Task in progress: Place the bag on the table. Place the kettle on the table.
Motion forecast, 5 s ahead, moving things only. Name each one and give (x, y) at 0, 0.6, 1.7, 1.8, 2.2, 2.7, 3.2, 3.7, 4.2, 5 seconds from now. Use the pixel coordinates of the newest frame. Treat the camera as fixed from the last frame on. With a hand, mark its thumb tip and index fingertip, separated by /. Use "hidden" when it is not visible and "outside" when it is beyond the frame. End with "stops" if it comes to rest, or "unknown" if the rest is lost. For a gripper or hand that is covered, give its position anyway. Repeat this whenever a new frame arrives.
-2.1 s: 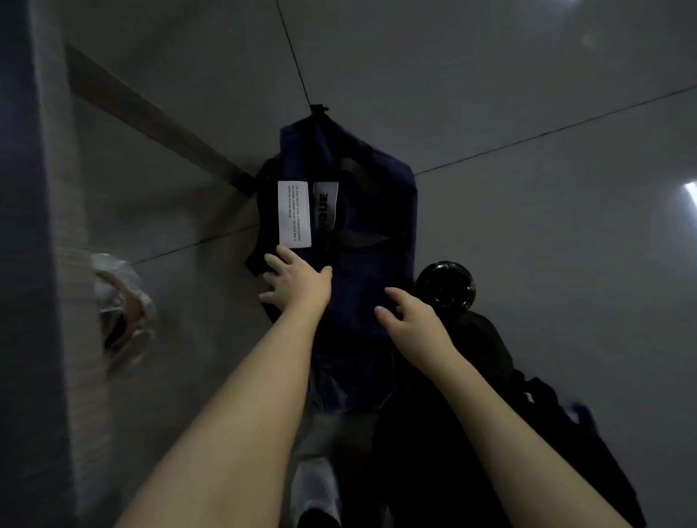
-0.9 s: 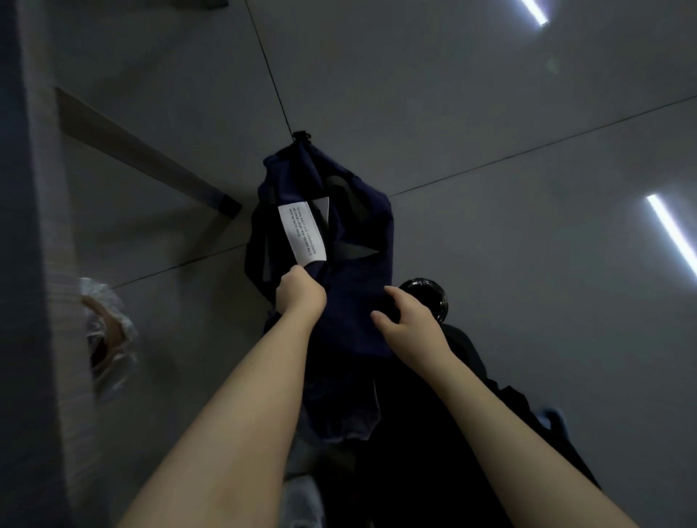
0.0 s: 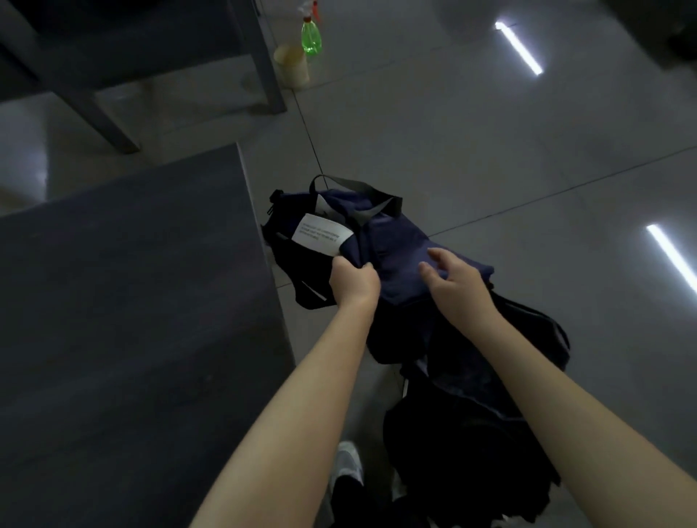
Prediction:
navy duffel bag with white label: (392, 288) (439, 280) (44, 302) (45, 305) (68, 308) (67, 295) stops
left hand: (365, 266)/(356, 262) (375, 230)/(360, 214) outside outside outside outside (58, 325)/(93, 348) (367, 325)/(368, 328) (416, 342)/(404, 324) (420, 340)/(432, 315)
right hand: (421, 262)/(430, 247) (400, 215)/(412, 181) outside outside outside outside (125, 352)/(145, 304) (424, 356)/(430, 325) (453, 350)/(461, 328) (463, 352)/(470, 331)

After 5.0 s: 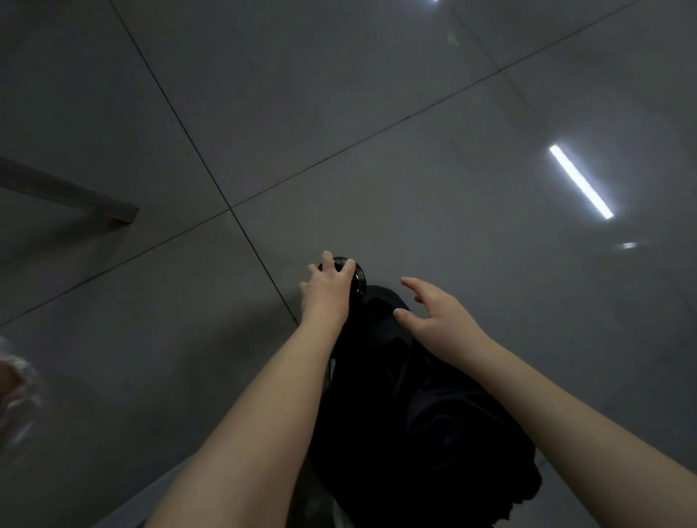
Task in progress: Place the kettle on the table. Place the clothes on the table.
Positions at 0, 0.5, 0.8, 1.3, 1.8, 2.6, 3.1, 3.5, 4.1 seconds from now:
black shaker bottle (kettle): (344, 280) (327, 283) (281, 244) hidden hidden hidden hidden hidden hidden
left hand: (333, 301)/(346, 260) (327, 314)/(305, 265) (267, 299)/(223, 185) unknown
right hand: (394, 307)/(401, 272) (399, 307)/(407, 264) (351, 284)/(361, 209) unknown

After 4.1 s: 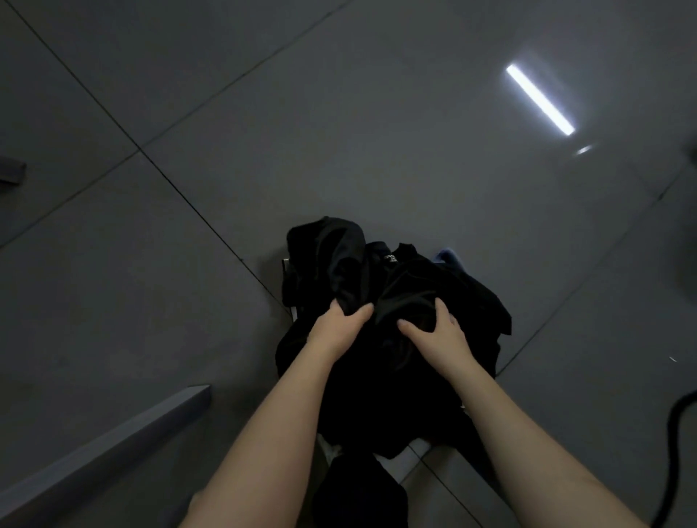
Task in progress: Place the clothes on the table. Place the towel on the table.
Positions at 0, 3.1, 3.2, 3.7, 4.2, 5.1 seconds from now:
black sports clothes with white stripes: (390, 337) outside outside outside outside outside

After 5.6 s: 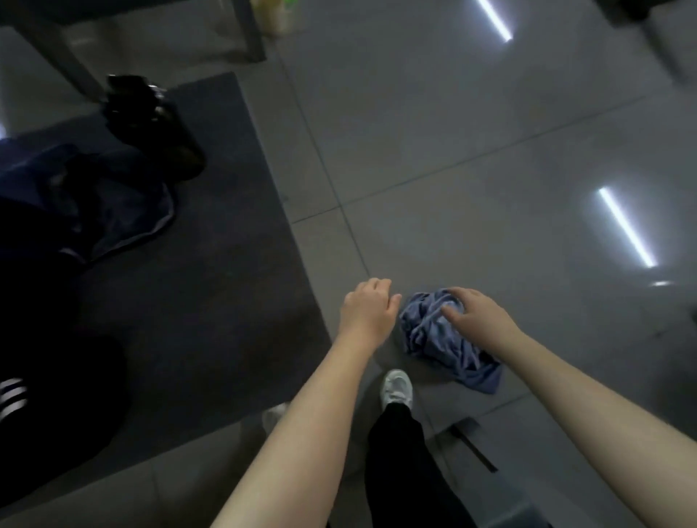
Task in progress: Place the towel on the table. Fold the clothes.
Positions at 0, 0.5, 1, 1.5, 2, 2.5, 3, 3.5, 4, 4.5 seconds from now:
blue towel: (446, 340) (446, 340) (446, 340) (464, 333) (464, 318) (472, 263) (297, 240) (86, 295) (71, 317) (59, 311)
left hand: (396, 292)/(386, 281) (436, 319)/(424, 314) (433, 322)/(408, 307) (456, 325)/(439, 323) (464, 312)/(450, 304) (472, 251)/(450, 248) (301, 219)/(281, 201) (82, 285)/(63, 278) (79, 350)/(49, 317) (7, 394)/outside
right hand: (441, 305)/(446, 287) (474, 333)/(483, 322) (462, 338)/(485, 326) (458, 330)/(467, 332) (480, 315)/(475, 310) (497, 249)/(492, 232) (340, 206)/(342, 174) (94, 274)/(140, 255) (153, 318)/(151, 275) (60, 388)/(49, 338)

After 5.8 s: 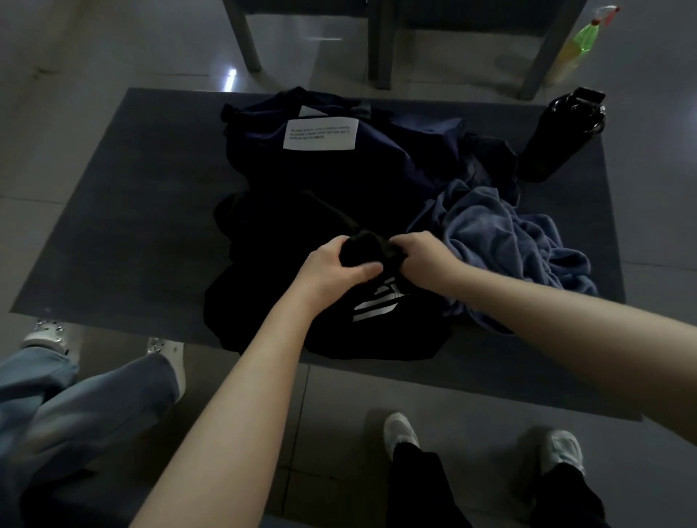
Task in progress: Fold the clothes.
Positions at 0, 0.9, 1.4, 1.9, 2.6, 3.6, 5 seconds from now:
black sports clothes with white stripes: (343, 283) (348, 276) (363, 269) (372, 266) (397, 277) (397, 262) (435, 339)
left hand: (380, 263)/(366, 249) (359, 280)/(338, 234) (334, 214)/(343, 218) (312, 227)/(320, 218) (338, 212)/(355, 227) (334, 252)/(339, 252) (384, 302)/(382, 311)
right hand: (403, 259)/(396, 263) (378, 245)/(385, 243) (416, 243)/(417, 195) (451, 175)/(437, 176) (499, 240)/(520, 224) (529, 165)/(527, 168) (544, 365)/(537, 355)

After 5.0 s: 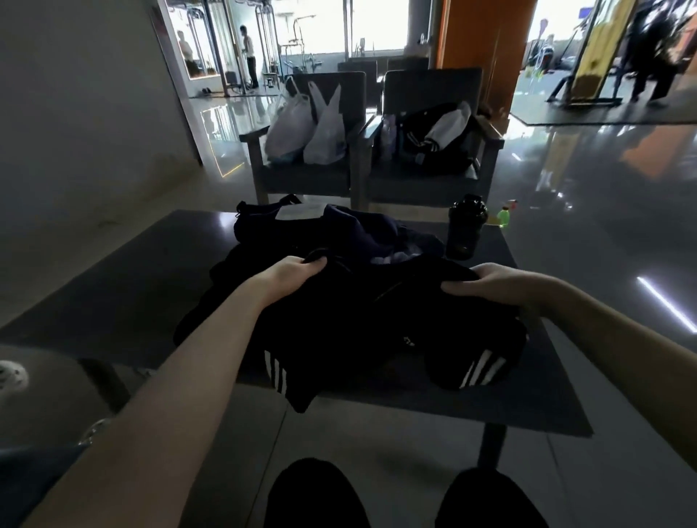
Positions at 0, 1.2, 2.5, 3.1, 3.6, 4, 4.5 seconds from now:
black sports clothes with white stripes: (376, 327) (425, 332) (408, 343) (406, 344) (410, 338) (405, 341) (402, 342)
left hand: (326, 258)/(328, 280) (348, 265)/(342, 261) (357, 281)/(353, 275) (352, 262)/(348, 261) (368, 295)/(361, 285) (354, 343)/(324, 328) (313, 363)/(320, 371)
right hand: (442, 292)/(442, 299) (513, 259)/(507, 256) (465, 278)/(466, 283) (463, 283)/(468, 280) (469, 298)/(476, 300) (477, 347)/(494, 347) (478, 354)/(481, 357)

